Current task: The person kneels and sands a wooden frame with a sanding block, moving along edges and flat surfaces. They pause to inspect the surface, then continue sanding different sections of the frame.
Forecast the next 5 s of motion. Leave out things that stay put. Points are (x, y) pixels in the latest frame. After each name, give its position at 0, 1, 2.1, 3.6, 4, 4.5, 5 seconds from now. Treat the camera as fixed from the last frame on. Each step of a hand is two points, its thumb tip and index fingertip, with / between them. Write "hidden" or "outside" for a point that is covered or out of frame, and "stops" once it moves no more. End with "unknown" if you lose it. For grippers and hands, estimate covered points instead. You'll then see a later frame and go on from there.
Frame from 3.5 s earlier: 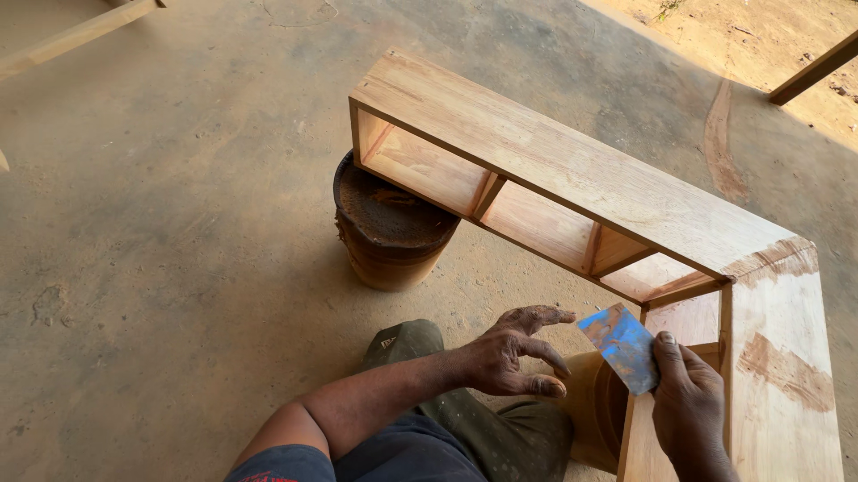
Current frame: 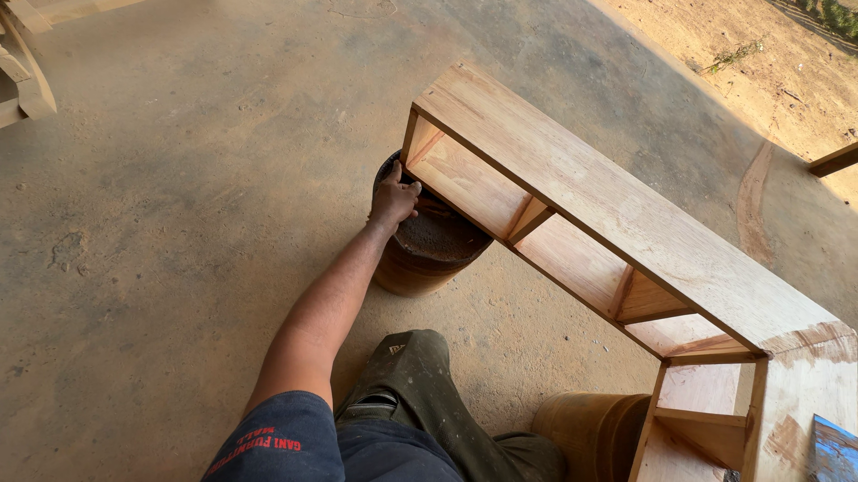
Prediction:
blue metal putty scraper: (835, 453) (828, 460) (812, 457) stops
left hand: (422, 184)/(395, 160) (499, 273)/(491, 241) (471, 274)/(490, 249) (574, 416)/(590, 388) (636, 433)/(652, 394) (638, 404)/(649, 374) (696, 391)/(727, 354)
right hand: outside/(824, 445) outside outside outside stops

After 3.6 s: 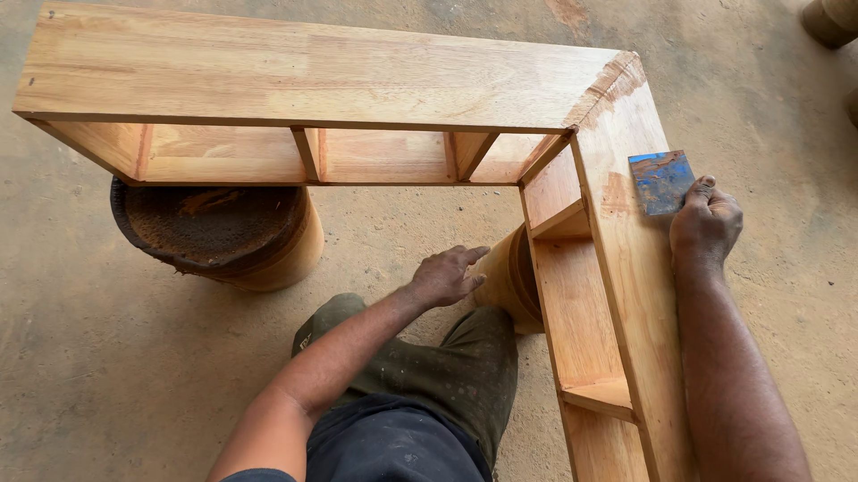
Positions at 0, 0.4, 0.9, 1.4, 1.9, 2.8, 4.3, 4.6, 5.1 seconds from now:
blue metal putty scraper: (661, 182) (662, 184) (659, 185) (660, 184) (652, 183) (782, 257) outside outside outside
left hand: (486, 280)/(487, 246) (535, 257)/(531, 216) (524, 234)/(520, 201) (554, 193)/(558, 144) (549, 183)/(558, 135) (523, 357)/(541, 327) outside outside (602, 433)/(641, 450)
right hand: (709, 176)/(682, 208) (710, 177)/(683, 204) (710, 178)/(681, 206) (710, 175)/(680, 208) (702, 175)/(675, 211) (854, 277)/(805, 282) outside outside outside

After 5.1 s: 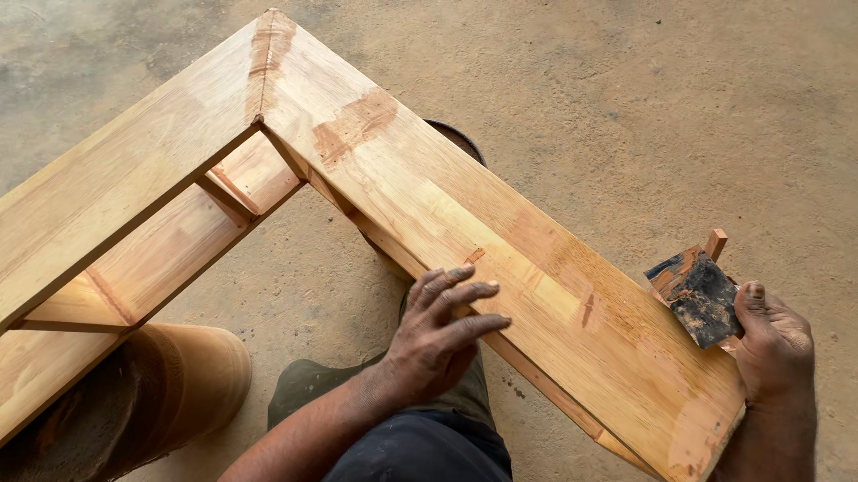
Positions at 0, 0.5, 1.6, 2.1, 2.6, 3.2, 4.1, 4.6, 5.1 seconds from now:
blue metal putty scraper: (696, 296) (695, 294) (443, 337) (380, 334) (233, 290) (191, 147) (193, 137) (220, 177) (293, 338)
left hand: (476, 329)/(502, 321) (428, 295)/(444, 282) (339, 399)/(333, 328) (304, 375)/(297, 347) (216, 314)/(218, 295) (189, 160)/(195, 135) (184, 150)/(202, 152) (230, 193)/(217, 200) (298, 340)/(301, 325)
right hand: (753, 285)/(725, 304) (751, 283)/(718, 292) (459, 313)/(438, 331) (399, 309)/(379, 320) (372, 321)/(364, 332) (400, 341)/(406, 335) (406, 341)/(412, 336) (408, 329)/(415, 325) (400, 284)/(408, 280)

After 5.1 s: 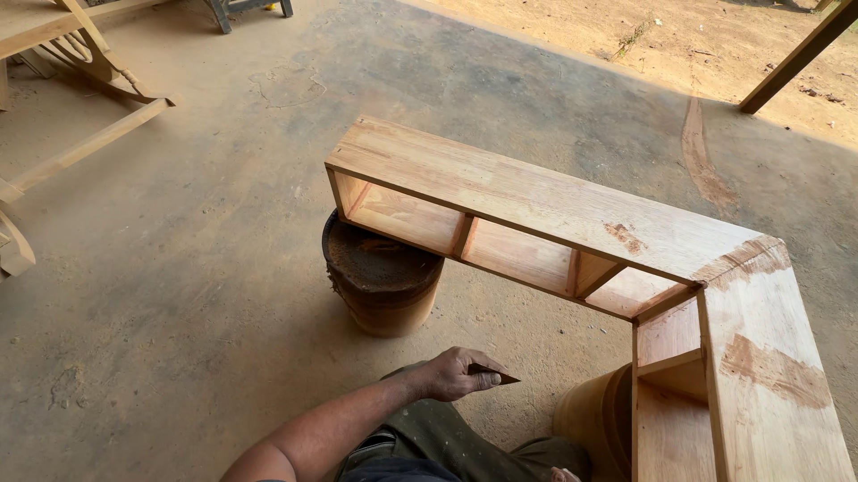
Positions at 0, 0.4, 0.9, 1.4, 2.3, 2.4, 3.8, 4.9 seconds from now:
blue metal putty scraper: (496, 376) (455, 173) (435, 164) (419, 156) outside outside hidden outside
left hand: (501, 384)/(507, 377) (457, 183)/(455, 173) unknown
right hand: (558, 440)/(562, 444) outside outside outside outside outside unknown

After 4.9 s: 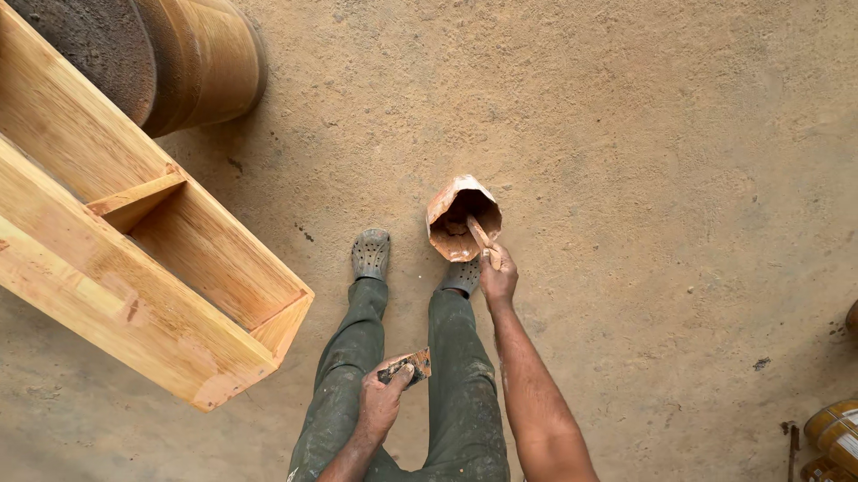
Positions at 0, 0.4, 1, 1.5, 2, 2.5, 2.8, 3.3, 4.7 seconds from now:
blue metal putty scraper: (406, 368) (408, 350) (455, 251) (472, 293) (394, 461) outside outside outside outside
wooden stirring stick: (481, 238) (493, 260) (534, 320) (518, 294) (459, 250) (459, 250) hidden hidden hidden
left hand: (410, 369)/(414, 360) (411, 348)/(414, 339) (462, 252)/(458, 240) (486, 287)/(481, 283) (381, 464)/(398, 427) outside outside outside outside
right hand: (483, 242)/(487, 234) (526, 272)/(525, 263) (589, 385)/(584, 367) (555, 347)/(555, 332) (478, 373)/(481, 355) (421, 384)/(431, 371) (270, 451)/(304, 429) (105, 413)/(149, 395) outside

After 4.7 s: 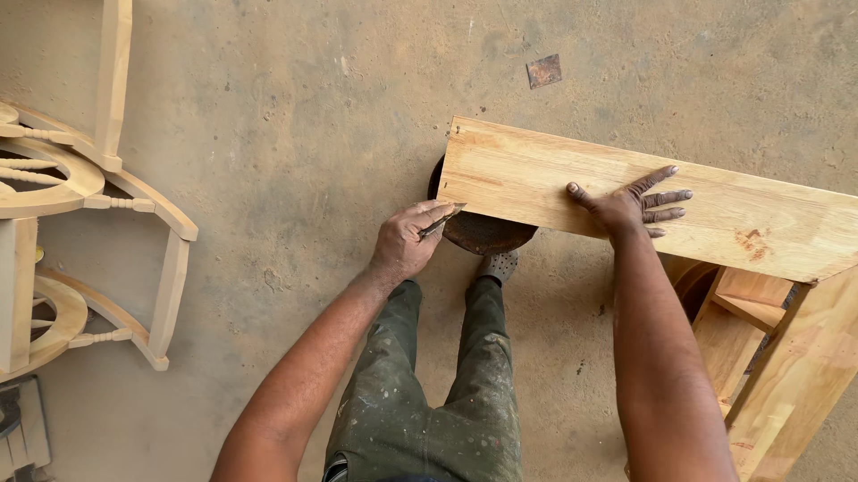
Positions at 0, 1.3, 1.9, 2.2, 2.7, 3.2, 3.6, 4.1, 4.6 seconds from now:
blue metal putty scraper: (441, 220) (454, 152) (447, 193) (452, 213) (439, 271) (489, 256) (569, 216) (570, 206) (559, 241)
left hand: (441, 224)/(446, 208) (451, 158)/(459, 141) (435, 198)/(435, 193) (457, 218)/(459, 203) (448, 276)/(449, 259) (497, 261)/(498, 246) (558, 227)/(577, 205) (567, 209)/(576, 195) (559, 243)/(567, 227)
right hand: (562, 184)/(662, 173) (559, 203)/(665, 182) (556, 202)/(660, 182) (548, 198)/(655, 182) (444, 211)/(459, 166) (621, 200)/(706, 173) (603, 217)/(695, 173) stops

